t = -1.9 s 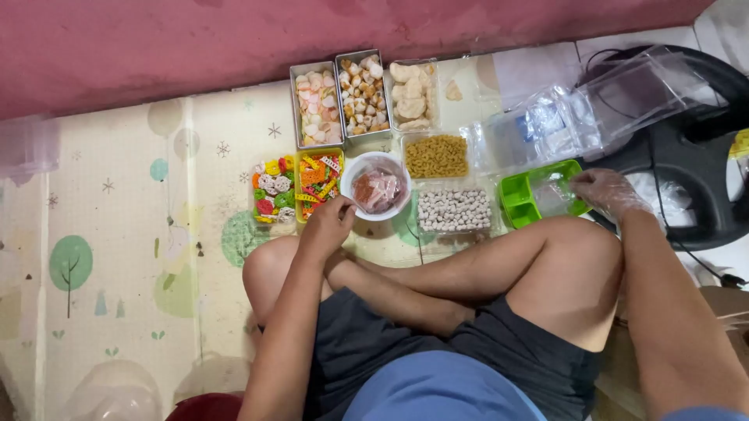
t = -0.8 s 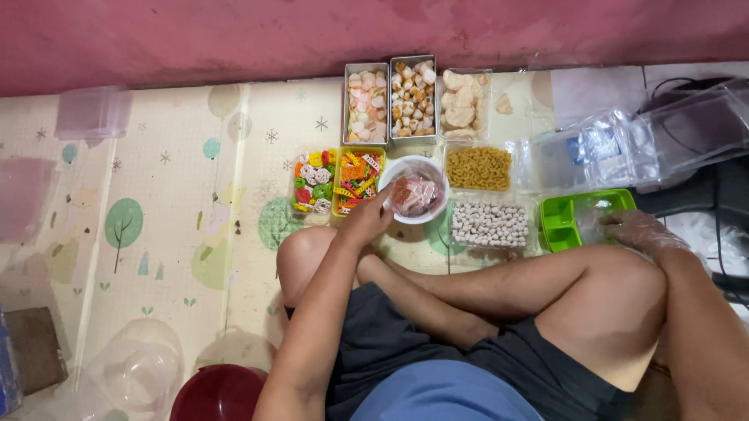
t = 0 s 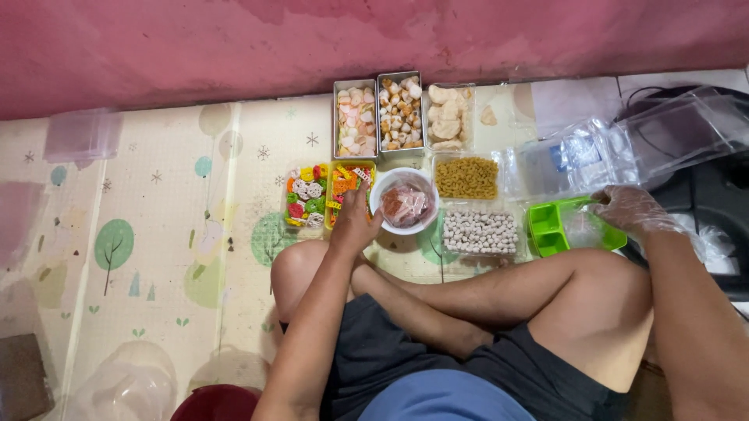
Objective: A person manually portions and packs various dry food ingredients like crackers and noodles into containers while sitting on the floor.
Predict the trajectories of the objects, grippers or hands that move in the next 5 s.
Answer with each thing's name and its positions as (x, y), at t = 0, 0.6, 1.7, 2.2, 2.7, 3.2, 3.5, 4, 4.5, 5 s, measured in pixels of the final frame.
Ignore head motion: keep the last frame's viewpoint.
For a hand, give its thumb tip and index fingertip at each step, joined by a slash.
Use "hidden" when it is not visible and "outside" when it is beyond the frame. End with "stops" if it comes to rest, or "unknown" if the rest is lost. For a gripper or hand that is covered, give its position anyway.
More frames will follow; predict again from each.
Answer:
small clear plastic bag: hidden hidden hidden hidden hidden hidden (587, 217) (598, 204) (448, 221) (437, 229)
left hand: (379, 210)/(364, 183) (377, 215)/(374, 200) (379, 217)/(378, 205) (381, 216)/(379, 206) (380, 219)/(378, 209) (381, 222)/(379, 217) (383, 222)/(382, 214) (384, 220)/(384, 211) (437, 220)/(433, 212) (423, 222)/(427, 226)
right hand: (594, 210)/(597, 200) (479, 227)/(482, 213) (553, 194)/(560, 195) (588, 237)/(586, 227) (588, 236)/(591, 227) (586, 230)/(586, 223) (592, 218)/(604, 223) (612, 208)/(618, 205) (458, 212)/(462, 203) (451, 221)/(451, 221)

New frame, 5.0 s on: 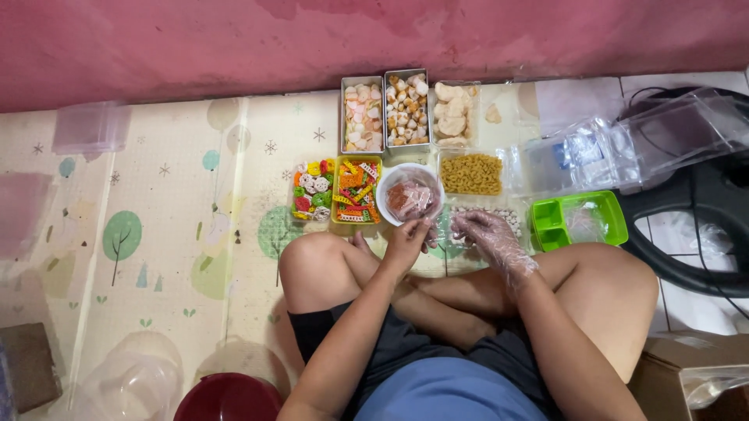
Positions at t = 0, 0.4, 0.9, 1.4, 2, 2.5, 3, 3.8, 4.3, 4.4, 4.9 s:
small clear plastic bag: (442, 228) (448, 227) (444, 239) stops
left hand: (428, 221)/(432, 226) (426, 220)/(426, 231) (436, 233)/(436, 230) (440, 237)/(439, 233) (439, 239)/(439, 237) stops
right hand: (456, 220)/(456, 220) (464, 220)/(465, 215) (452, 233)/(452, 238) (448, 247)/(447, 243) (441, 245)/(445, 239) stops

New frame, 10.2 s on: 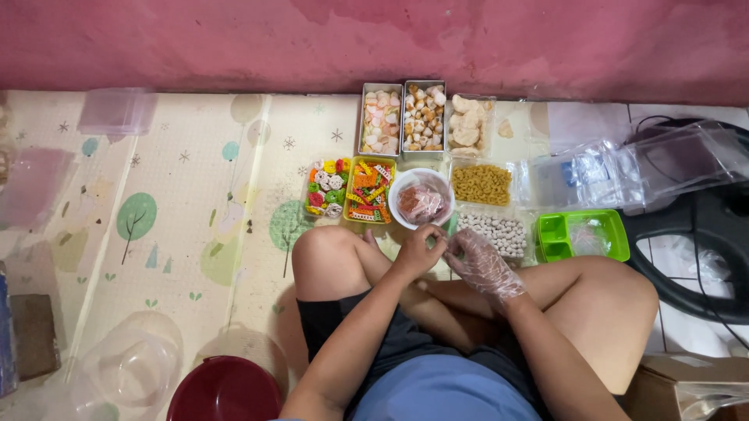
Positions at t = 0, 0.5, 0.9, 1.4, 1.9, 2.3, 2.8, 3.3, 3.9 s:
small clear plastic bag: (446, 244) (445, 238) (448, 240) (444, 237) (432, 226) (412, 211) (427, 225) (454, 239) (451, 244)
left hand: (444, 244)/(439, 245) (453, 249)/(456, 222) (456, 255)/(463, 224) (452, 248)/(457, 225) (435, 237)/(438, 211) (415, 220)/(414, 197) (432, 235)/(434, 212) (460, 249)/(463, 224) (456, 255)/(457, 232)
right hand: (447, 255)/(453, 252) (458, 245)/(457, 244) (460, 245)/(456, 241) (451, 240)/(455, 241) (441, 231)/(445, 228) (473, 192)/(476, 189) (477, 253)/(482, 231) (479, 246)/(483, 236) (485, 245)/(483, 240)

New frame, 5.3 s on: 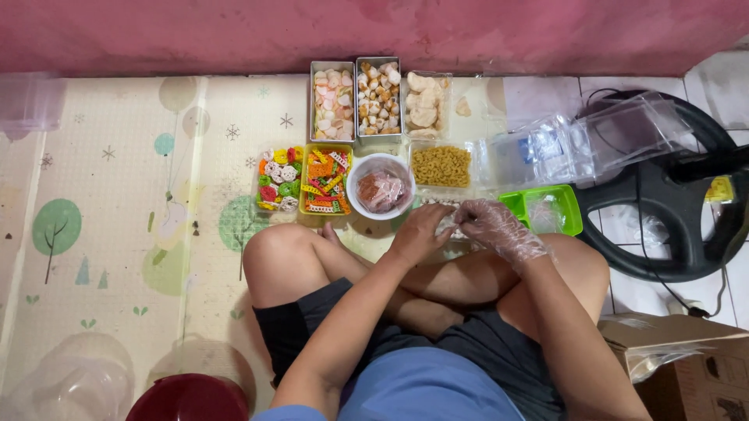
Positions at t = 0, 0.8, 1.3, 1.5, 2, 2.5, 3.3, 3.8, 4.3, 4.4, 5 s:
small clear plastic bag: (447, 222) (450, 221) (450, 220) (440, 214) (425, 221) stops
left hand: (448, 231)/(451, 209) (452, 230)/(454, 207) (452, 230)/(456, 207) (446, 222)/(446, 197) (431, 230)/(431, 208) stops
right hand: (461, 229)/(459, 225) (458, 218)/(458, 206) (465, 218)/(455, 206) (466, 207)/(467, 197) (451, 225)/(455, 212) (455, 226)/(453, 216) (455, 221)/(455, 219) (442, 224)/(443, 214) (438, 227)/(437, 210) (439, 226)/(436, 211) (455, 226)/(453, 219)

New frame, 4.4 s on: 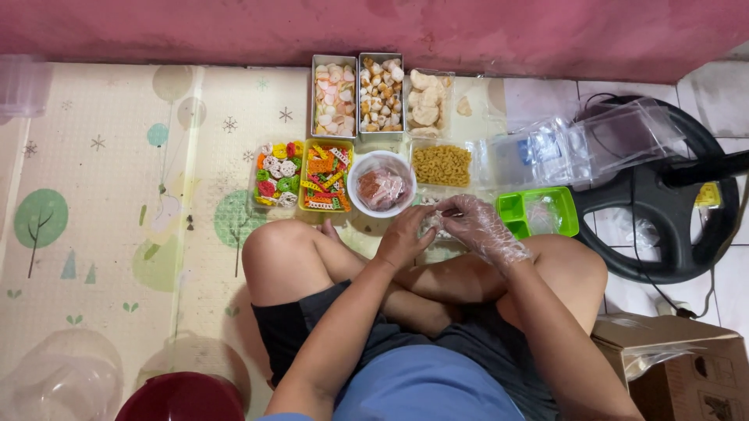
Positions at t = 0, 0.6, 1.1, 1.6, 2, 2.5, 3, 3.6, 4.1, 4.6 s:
right hand: (441, 224)/(438, 209) (453, 224)/(451, 217) (461, 221)/(457, 219) (453, 215)/(454, 207) (439, 215)/(438, 205) (434, 222)/(438, 211) (448, 213)/(446, 209) (442, 211)/(440, 212) (446, 221)/(448, 217) (447, 213)/(450, 209)

